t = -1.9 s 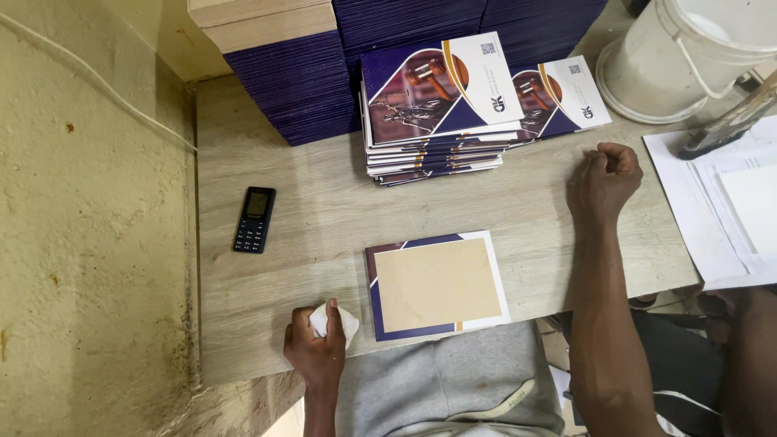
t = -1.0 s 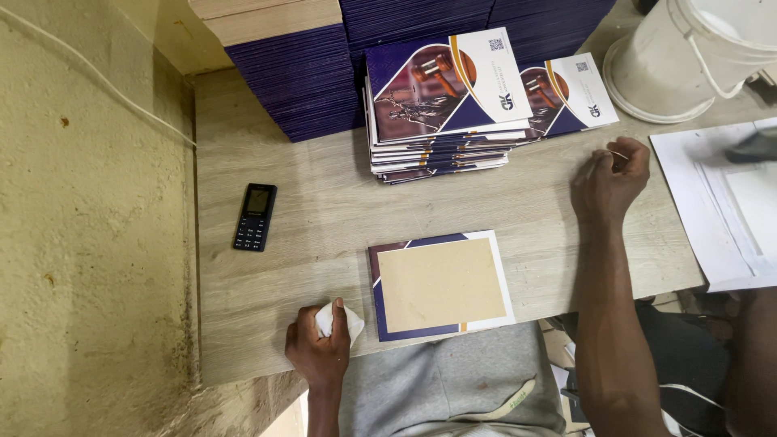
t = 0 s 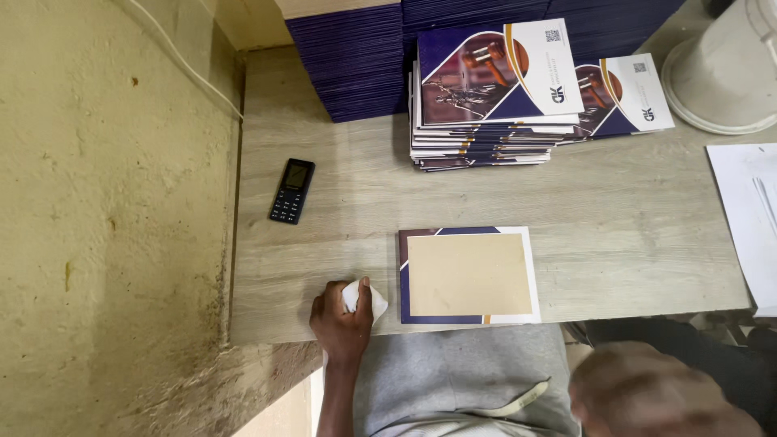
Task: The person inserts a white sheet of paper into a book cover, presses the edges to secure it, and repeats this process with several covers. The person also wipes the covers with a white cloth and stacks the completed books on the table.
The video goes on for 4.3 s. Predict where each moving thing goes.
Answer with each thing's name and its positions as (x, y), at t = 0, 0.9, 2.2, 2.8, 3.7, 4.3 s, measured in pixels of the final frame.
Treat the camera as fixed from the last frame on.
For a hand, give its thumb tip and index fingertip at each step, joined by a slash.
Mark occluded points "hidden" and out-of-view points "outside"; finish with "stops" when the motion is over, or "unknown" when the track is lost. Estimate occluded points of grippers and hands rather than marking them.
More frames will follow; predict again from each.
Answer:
white cloth: (364, 300) (477, 223) (360, 168) stops
left hand: (367, 290)/(353, 298) (466, 330)/(468, 327) (433, 298)/(409, 249) (417, 287)/(400, 232) (433, 287)/(415, 262) (427, 285)/(411, 262)

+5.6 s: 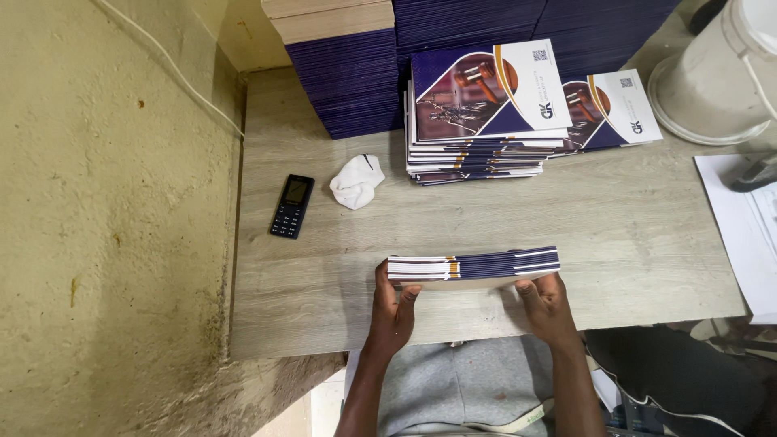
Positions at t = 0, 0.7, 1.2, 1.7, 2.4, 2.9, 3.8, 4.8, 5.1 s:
stack of book covers: (474, 267) (462, 289) (475, 274) (461, 284) stops
white paper sheet: hidden (622, 231) (622, 231) (622, 231) (622, 231) (559, 252) (457, 282) (445, 246) (446, 253)
left hand: (415, 290)/(404, 264) (417, 291)/(405, 271) (419, 297)/(405, 271) (417, 288)/(403, 273) (439, 291)/(420, 270) (481, 302)/(488, 285) (467, 302)/(468, 313) (394, 283)/(404, 266) (395, 285)/(401, 263)
right hand: (523, 292)/(527, 284) (506, 297)/(505, 275) (513, 300)/(519, 285) (506, 290)/(504, 275) (655, 250)/(677, 247) (591, 269)/(601, 240) (500, 330)/(499, 324) (523, 279)/(512, 257) (521, 278)/(512, 258)

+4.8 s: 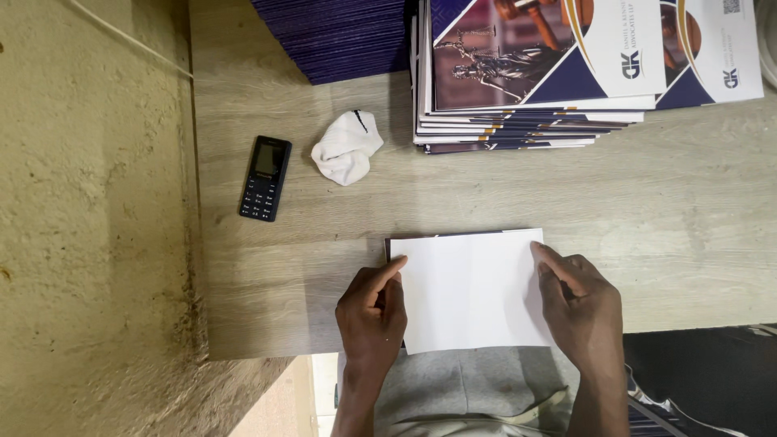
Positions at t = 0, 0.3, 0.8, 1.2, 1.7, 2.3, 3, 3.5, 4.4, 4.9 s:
white cloth: (346, 148) (346, 148) (346, 148) (346, 148) (346, 148) (346, 148) (461, 227) outside (481, 309) (453, 256)
white paper sheet: (470, 291) (468, 293) (465, 297) (466, 297) (467, 302) (489, 306) stops
left hand: (392, 286)/(405, 266) (394, 286)/(402, 261) (392, 286)/(401, 260) (390, 286)/(400, 259) (395, 285)/(399, 261) (408, 269)/(366, 215) (463, 291)/(418, 224) (523, 274)/(460, 222) (587, 320)/(580, 256) (460, 306)/(432, 235)
right hand: (550, 280)/(539, 251) (548, 278)/(538, 251) (549, 277)/(537, 253) (545, 278)/(538, 252) (487, 304)/(465, 252) outside/(371, 420) (457, 276)/(449, 261) (538, 433)/(528, 419) (401, 310)/(395, 309) (465, 278)/(450, 258)

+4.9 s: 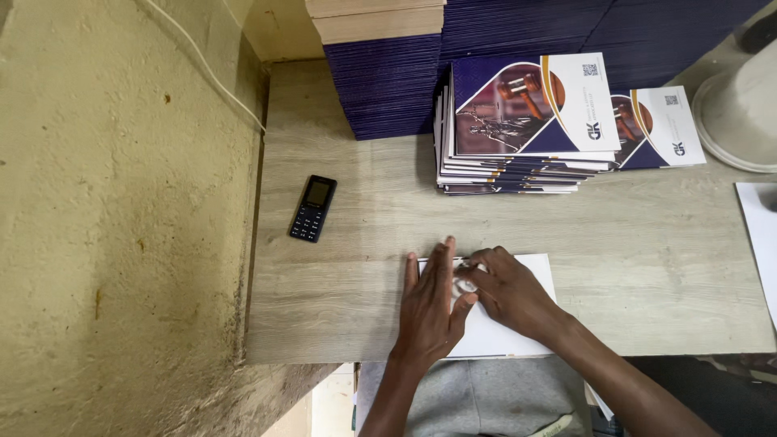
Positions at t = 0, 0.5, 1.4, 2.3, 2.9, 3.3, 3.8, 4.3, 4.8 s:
white cloth: (464, 279) (510, 336) (384, 326) (381, 313) (395, 302) (399, 303) (400, 304) (400, 302) (409, 285)
purple and white book cover: (486, 306) (486, 306) (495, 314) (660, 133) (664, 133) (664, 133) (670, 125) (660, 131) (660, 131)
white paper sheet: (488, 310) (488, 310) (496, 312) (659, 131) stops
left hand: (472, 301)/(450, 250) (466, 294)/(459, 254) (392, 316)/(395, 307) (397, 309)/(394, 299) (411, 302)/(409, 296) (416, 301)/(415, 294) (419, 301)/(416, 294) (418, 301)/(415, 293) (431, 288)/(423, 290)
right hand: (474, 296)/(462, 277) (517, 354)/(504, 337) (481, 379)/(489, 319) (667, 170)/(667, 144) (597, 306)/(587, 281) (630, 206)/(650, 228) (597, 191)/(634, 166) (598, 199)/(617, 192) (557, 304)/(563, 283)

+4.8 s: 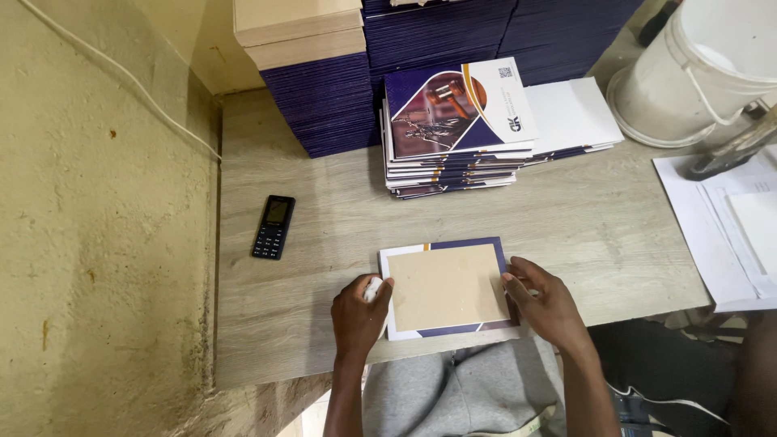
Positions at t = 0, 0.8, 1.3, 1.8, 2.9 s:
white cloth: (373, 289) (343, 287) (338, 271) stops
white paper sheet: (758, 231) (758, 231) (758, 231) (758, 231) (587, 243)
left hand: (391, 287)/(386, 291) (335, 269)/(348, 266) (394, 297)/(389, 316) (395, 296)/(390, 312) (438, 313)/(436, 305)
right hand: (508, 285)/(514, 266) (501, 286)/(510, 264) (495, 277)/(498, 272) (494, 277)/(499, 270) (599, 239)/(615, 226)

